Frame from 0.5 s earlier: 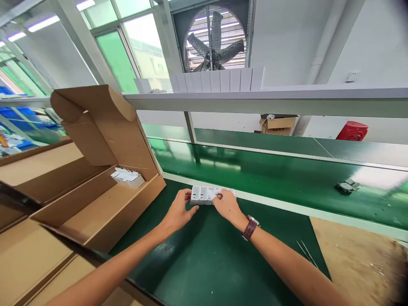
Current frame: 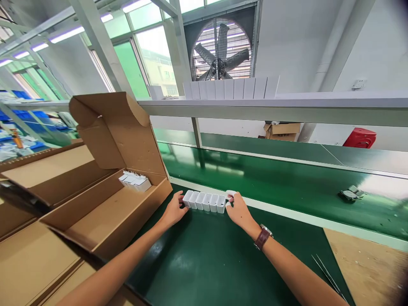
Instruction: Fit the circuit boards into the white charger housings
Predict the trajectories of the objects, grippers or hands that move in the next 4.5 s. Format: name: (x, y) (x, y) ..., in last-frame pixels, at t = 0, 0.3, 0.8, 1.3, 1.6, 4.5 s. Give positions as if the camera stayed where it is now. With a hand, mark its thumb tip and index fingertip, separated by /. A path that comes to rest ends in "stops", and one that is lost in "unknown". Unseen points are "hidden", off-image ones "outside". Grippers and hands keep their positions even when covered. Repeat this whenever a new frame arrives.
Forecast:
circuit board with white plug: (351, 195) (351, 195) (351, 195) (351, 195) (304, 190) hidden
left hand: (188, 208)/(184, 193) (185, 205)/(182, 190) (260, 236)/(268, 229) (297, 231)/(297, 236) (294, 229)/(294, 234) (291, 292)/(292, 285)
right hand: (226, 207)/(223, 197) (216, 222)/(214, 205) (268, 212)/(267, 196) (319, 200)/(327, 195) (313, 191)/(317, 189) (260, 231)/(263, 222)

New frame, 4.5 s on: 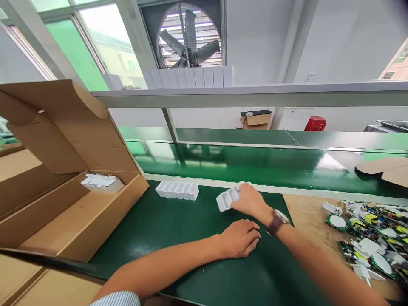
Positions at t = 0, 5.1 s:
row of white charger housings: (232, 197) (211, 192)
left hand: (258, 241)/(259, 238) (155, 222)/(150, 216)
right hand: (233, 202)/(236, 195) (162, 232)/(168, 220)

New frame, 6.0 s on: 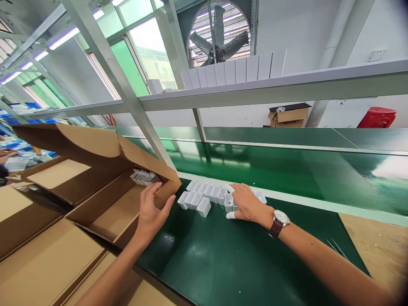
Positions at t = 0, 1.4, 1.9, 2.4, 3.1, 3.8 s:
left hand: (174, 196)/(161, 182) (174, 172)/(160, 156) (171, 176)/(165, 157) (166, 181)/(155, 167) (209, 212)/(206, 185) (233, 211)/(237, 190)
right hand: (228, 216)/(228, 200) (234, 220)/(227, 204) (248, 220)/(237, 205) (253, 213)/(244, 196) (257, 213)/(252, 192) (258, 209)/(253, 194)

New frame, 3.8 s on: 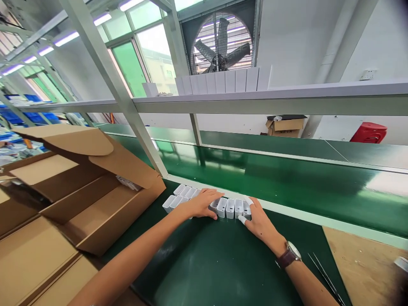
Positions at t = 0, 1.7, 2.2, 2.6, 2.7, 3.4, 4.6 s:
pair of white charger housings: hidden hidden hidden hidden hidden (204, 218) (199, 210)

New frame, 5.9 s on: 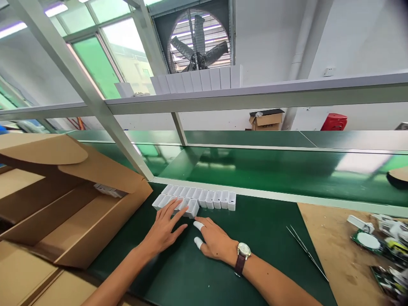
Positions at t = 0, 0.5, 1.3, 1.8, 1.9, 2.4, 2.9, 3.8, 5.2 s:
single white charger housing: (232, 201) (232, 201) (254, 226) (255, 228) (256, 227) (246, 218) (245, 219) (244, 222) (246, 224)
circuit board with white plug: (365, 235) (365, 235) (365, 235) (374, 226) (367, 214) (273, 238) (262, 229) (270, 212) (266, 226)
left hand: (183, 221)/(189, 209) (223, 215)/(227, 206) (259, 242)/(260, 239) (254, 238)/(263, 234) (255, 237)/(261, 234) (245, 228)/(248, 208) (246, 229)/(247, 207) (255, 232)/(246, 204) (251, 232)/(250, 215)
right hand: (198, 241)/(193, 224) (265, 259)/(265, 250) (368, 260)/(354, 247) (377, 234)/(364, 218) (372, 219)/(355, 204) (269, 221)/(268, 212) (267, 241)/(264, 216) (277, 222)/(271, 201) (270, 239)/(270, 215)

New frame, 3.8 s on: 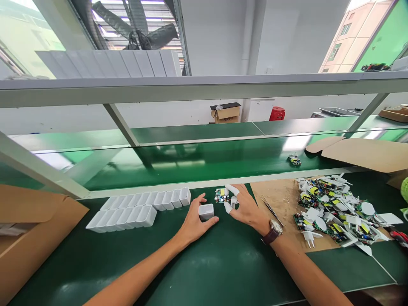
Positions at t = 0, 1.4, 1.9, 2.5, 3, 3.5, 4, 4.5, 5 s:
single white charger housing: (206, 212) (206, 214) (207, 215) (207, 216) (207, 216) (206, 216) (207, 218) (215, 219) (214, 216)
circuit board with white plug: (224, 196) (218, 210) (218, 210) (219, 210) (220, 210) (220, 209) (219, 213) (219, 219) (207, 210)
left hand: (214, 218)/(205, 195) (210, 219)/(209, 204) (211, 220)/(210, 204) (211, 220)/(211, 205) (211, 221)/(210, 206) (211, 221)/(210, 206) (212, 221)/(211, 207) (214, 228)/(217, 210) (207, 216)/(212, 201)
right hand: (230, 203)/(224, 186) (224, 219)/(220, 199) (225, 220)/(220, 199) (225, 220)/(222, 197) (227, 219)/(222, 196) (226, 219)/(222, 196) (226, 223)/(216, 205) (229, 214)/(220, 202) (219, 221)/(212, 213)

